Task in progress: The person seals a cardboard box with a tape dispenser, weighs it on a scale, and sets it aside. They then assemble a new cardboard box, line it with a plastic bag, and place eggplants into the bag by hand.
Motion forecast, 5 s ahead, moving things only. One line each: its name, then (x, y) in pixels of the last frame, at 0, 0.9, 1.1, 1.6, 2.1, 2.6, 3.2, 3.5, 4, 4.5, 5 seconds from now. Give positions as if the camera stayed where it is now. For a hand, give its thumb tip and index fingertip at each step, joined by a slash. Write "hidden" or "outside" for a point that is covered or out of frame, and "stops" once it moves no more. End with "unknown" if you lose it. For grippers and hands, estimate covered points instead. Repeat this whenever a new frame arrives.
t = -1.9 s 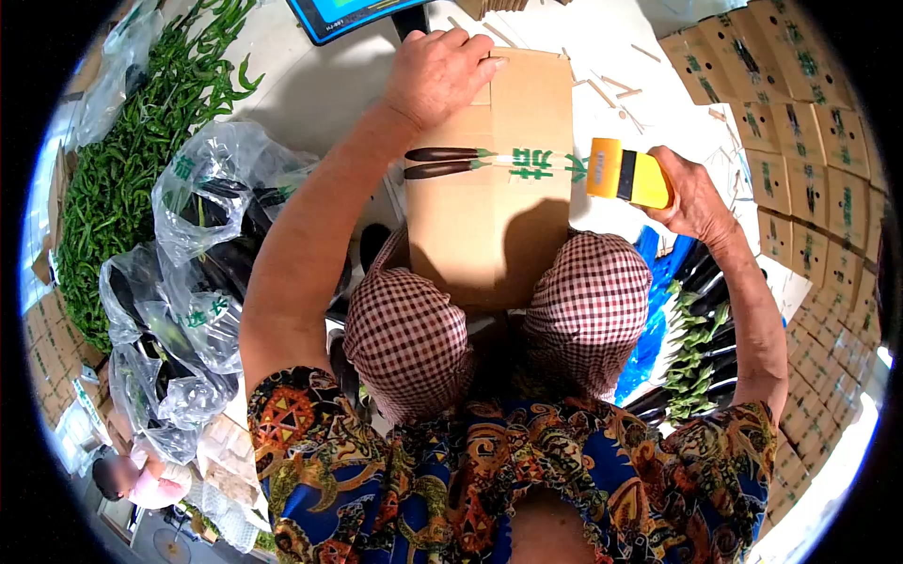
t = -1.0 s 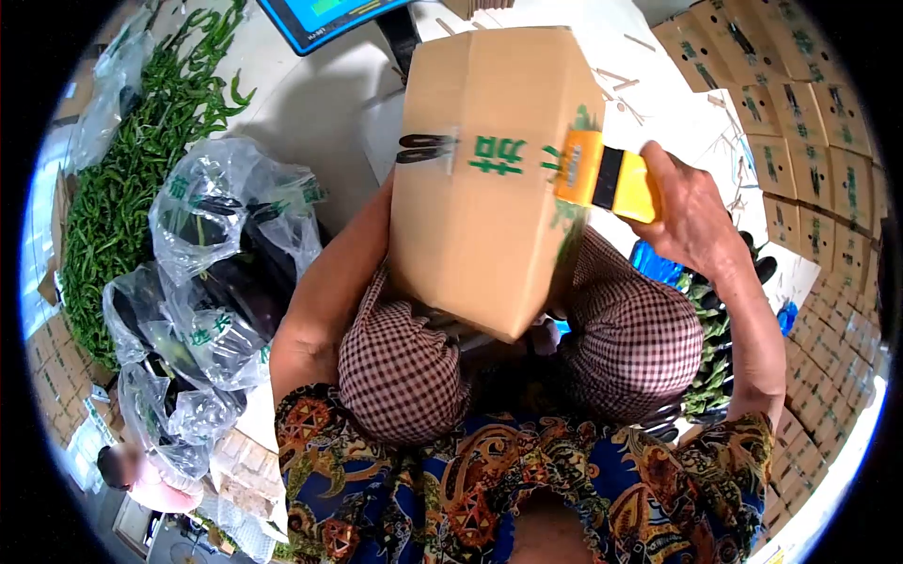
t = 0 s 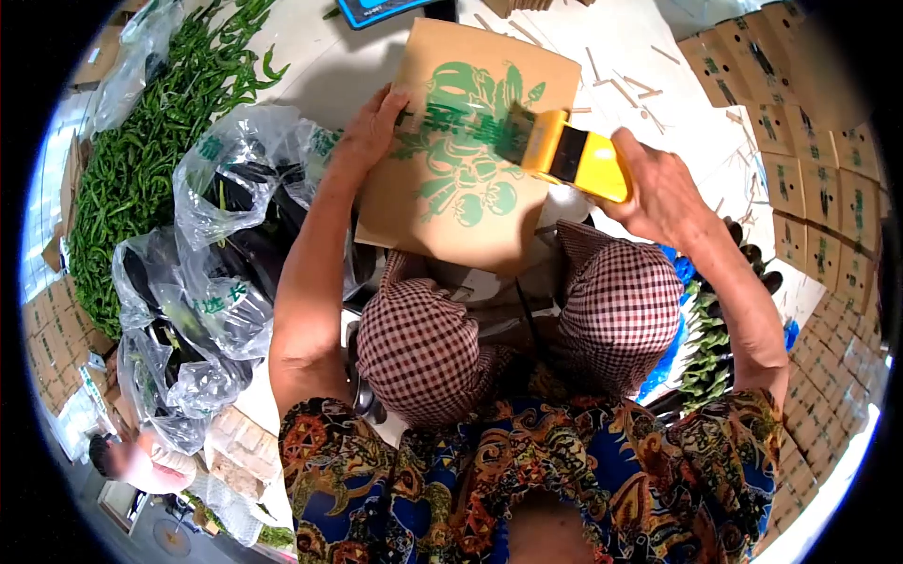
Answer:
printed cardboard box: (466, 145) (516, 172) (508, 171) (459, 177) (467, 149) (459, 146) (461, 150) (508, 155) (556, 193) (488, 197) (539, 169)
yellow tape dispenser: (576, 157) (627, 191) (582, 159) (491, 130) (597, 176) (623, 210) (560, 165) (621, 186) (660, 141) (587, 127) (720, 192)
left hand: (404, 89)/(400, 87) (431, 103)/(457, 116) (432, 109)/(460, 120) (404, 80)/(398, 85) (401, 78)/(393, 85) (393, 80)/(382, 83) (396, 79)/(388, 80) (463, 92)/(457, 63) (544, 161)/(530, 110) (402, 155)/(420, 149) (408, 91)/(422, 91)
right hand: (606, 188)/(622, 160) (634, 202)/(647, 177) (630, 189)/(630, 154) (560, 161)/(557, 119) (600, 196)/(619, 175) (628, 230)/(644, 208) (554, 162)/(540, 141) (615, 194)/(622, 176) (665, 134)/(654, 129) (590, 120)/(570, 110) (743, 195)/(719, 169)

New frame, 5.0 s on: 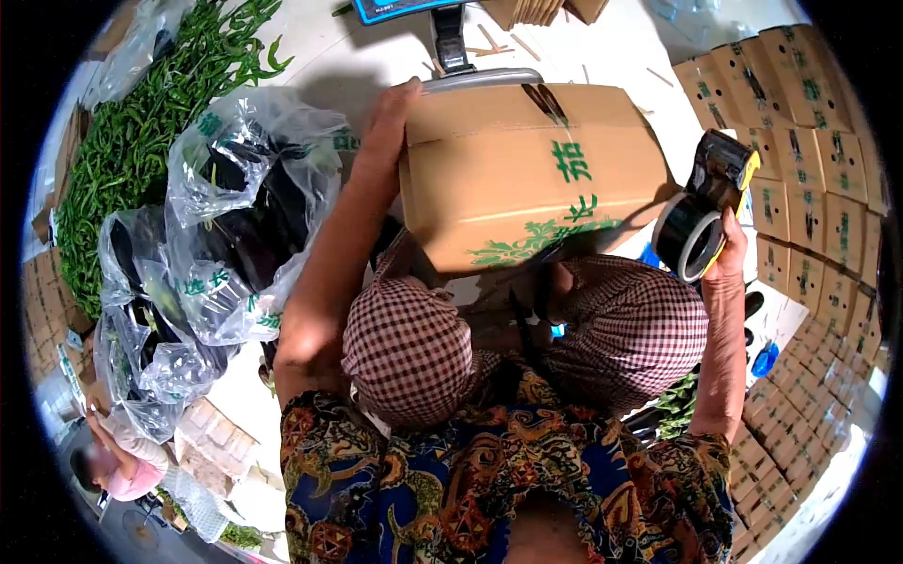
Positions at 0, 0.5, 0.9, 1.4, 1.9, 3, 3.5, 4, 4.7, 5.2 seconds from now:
printed cardboard box: (529, 172) (508, 188) (488, 178) (496, 170) (496, 168) (496, 168) (496, 168) (496, 168) (489, 171) (476, 171)
yellow tape dispenser: (705, 204) (655, 197) (637, 174) (642, 176) (620, 148) (547, 140) (483, 126) (457, 126) (469, 136) (478, 134)
left hand: (409, 87)/(423, 89) (441, 88)/(450, 82) (320, 189)/(318, 168) (377, 128)/(414, 121) (377, 78)/(408, 56) (322, 111)/(334, 121) (350, 125)/(361, 131) (372, 127)/(374, 133) (409, 148)/(417, 146) (405, 109)/(423, 99)
right hand: (728, 208)/(705, 184) (670, 193)/(655, 187) (648, 163)/(631, 168) (652, 164)/(634, 170) (613, 203)/(628, 131) (564, 197)/(586, 125) (515, 182)/(535, 112) (488, 163)/(498, 97) (488, 170)/(491, 115) (491, 176)/(494, 115)

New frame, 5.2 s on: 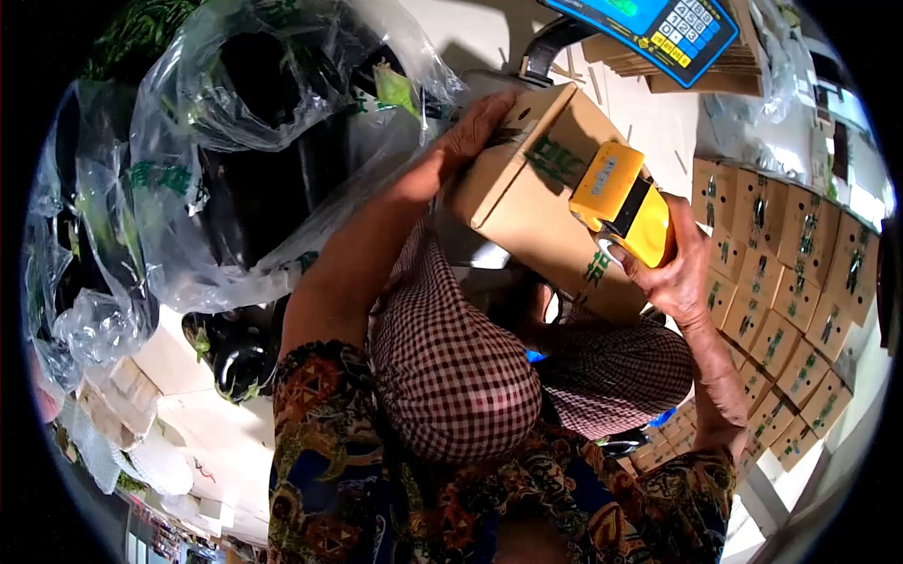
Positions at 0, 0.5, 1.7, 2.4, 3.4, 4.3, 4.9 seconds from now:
printed cardboard box: (539, 197) (552, 200) (608, 228) (602, 226) (588, 218) (638, 254) (629, 248)
yellow tape dispenser: (624, 204) (624, 211) (663, 276) (646, 284) (594, 258) (601, 300) (601, 300)
left hand: (508, 102)/(519, 98) (560, 77)/(568, 96) (568, 109)/(570, 78) (561, 101)/(576, 81) (593, 97)/(563, 78) (650, 211)/(684, 186) (575, 131)/(604, 109)
right hand: (616, 247)/(649, 200) (619, 247)/(655, 200) (689, 317)/(708, 295) (665, 313)/(681, 295) (620, 277)/(627, 268) (668, 222)/(679, 195) (663, 234)/(690, 209)

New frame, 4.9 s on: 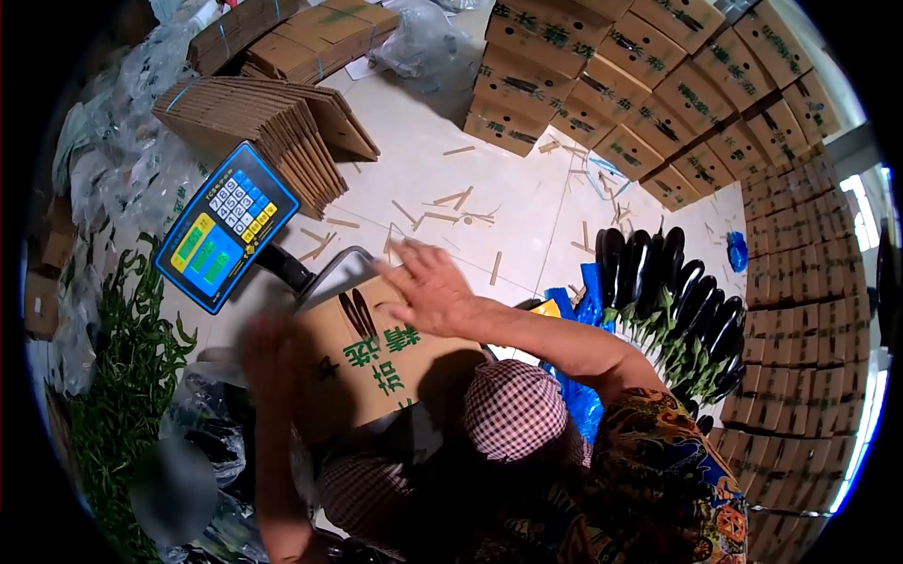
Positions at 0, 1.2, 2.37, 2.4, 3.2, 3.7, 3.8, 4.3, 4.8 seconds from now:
printed cardboard box: (374, 352) (449, 254) (481, 164) (481, 163) (499, 145) stops
folding cardboard box with plain flaps: (343, 117) (343, 117) (343, 117) (343, 117) (343, 117) (326, 104) (327, 105) (333, 104) (388, 156)
left hand: (289, 343)/(278, 317) (336, 254)/(378, 250) (441, 188)/(410, 176) (436, 190)/(406, 177) (359, 263)/(357, 253) (363, 269)/(361, 259) (362, 270)/(361, 261) (369, 270)/(371, 262) (365, 265)/(364, 257)
right hand: (389, 305)/(386, 257) (527, 211)/(502, 227) (499, 185)/(520, 157) (500, 185)/(520, 158) (330, 111)/(337, 102) (312, 116)/(312, 101) (314, 115)/(309, 102) (330, 113)/(320, 96) (432, 171)/(431, 152)

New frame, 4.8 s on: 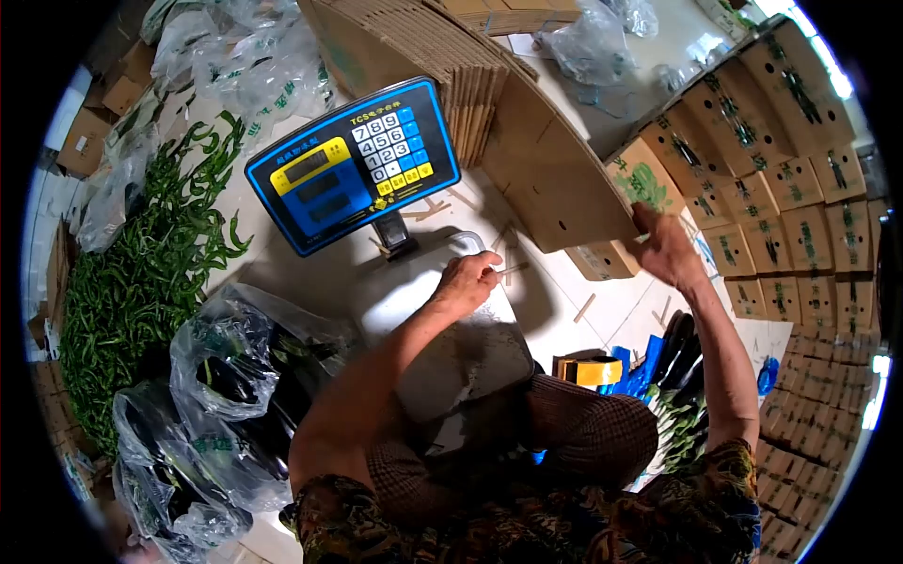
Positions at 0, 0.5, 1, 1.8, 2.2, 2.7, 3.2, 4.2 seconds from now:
folding cardboard box with plain flaps: (550, 162) (563, 204) (642, 241) (490, 398) (484, 399) (498, 406) (496, 378) (487, 377)
left hand: (499, 273)/(497, 261) (454, 310)/(455, 291) (452, 387)/(457, 354) (383, 390)/(322, 291) (365, 383)/(284, 277) (371, 483)/(343, 493) (424, 439)/(396, 429) (351, 391)/(331, 335)
right hand: (622, 225)/(626, 204) (628, 251)/(635, 241) (724, 374)/(724, 373) (577, 519)/(588, 496) (582, 499)/(564, 471) (534, 388)/(564, 362) (524, 388)/(546, 334) (484, 412)/(454, 387)

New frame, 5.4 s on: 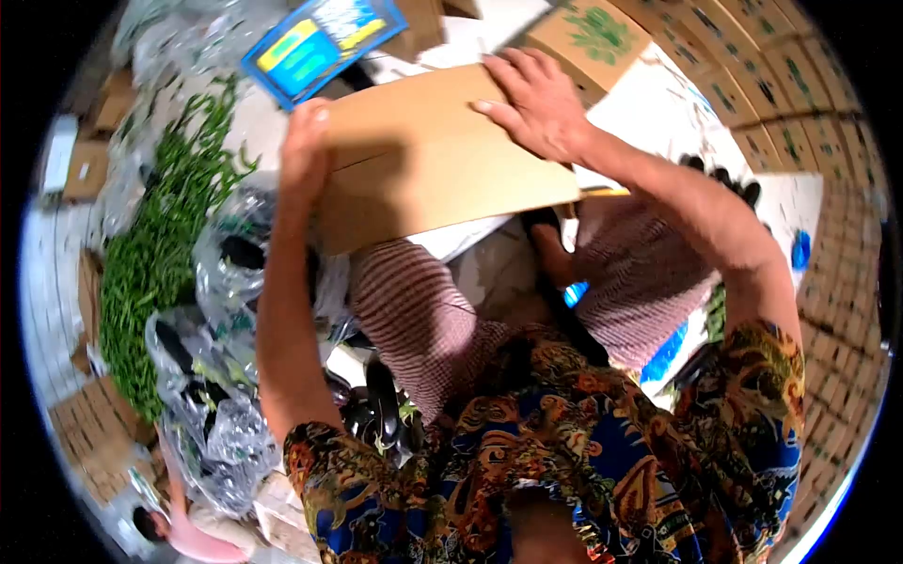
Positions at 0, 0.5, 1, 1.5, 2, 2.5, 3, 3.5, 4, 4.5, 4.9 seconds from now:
yellow tape dispenser: (600, 192) (612, 205) (591, 205) (647, 85) (462, 83) (428, 103) (445, 85) (462, 82) (458, 90) (427, 99) (379, 141)
folding cardboard box with plain flaps: (444, 155) (453, 171) (440, 174) (452, 169) (423, 169) (347, 200) stops
left hand: (320, 115)/(331, 109) (340, 106)/(342, 101) (332, 105)/(330, 100) (325, 112)/(333, 104) (330, 114)/(333, 103) (353, 115)/(388, 110) (446, 134)/(430, 121) (392, 94)/(420, 86) (419, 108)/(423, 113) (386, 130)/(407, 95) (244, 204)/(239, 202)
right hand: (481, 106)/(490, 59) (642, 207)/(649, 187) (609, 220)/(609, 205) (648, 123)/(647, 81) (487, 145)/(496, 76) (467, 161)/(477, 86) (476, 138)/(492, 69) (486, 143)/(503, 65) (483, 149)/(502, 72) (460, 166)/(477, 77) (421, 201)/(425, 103)

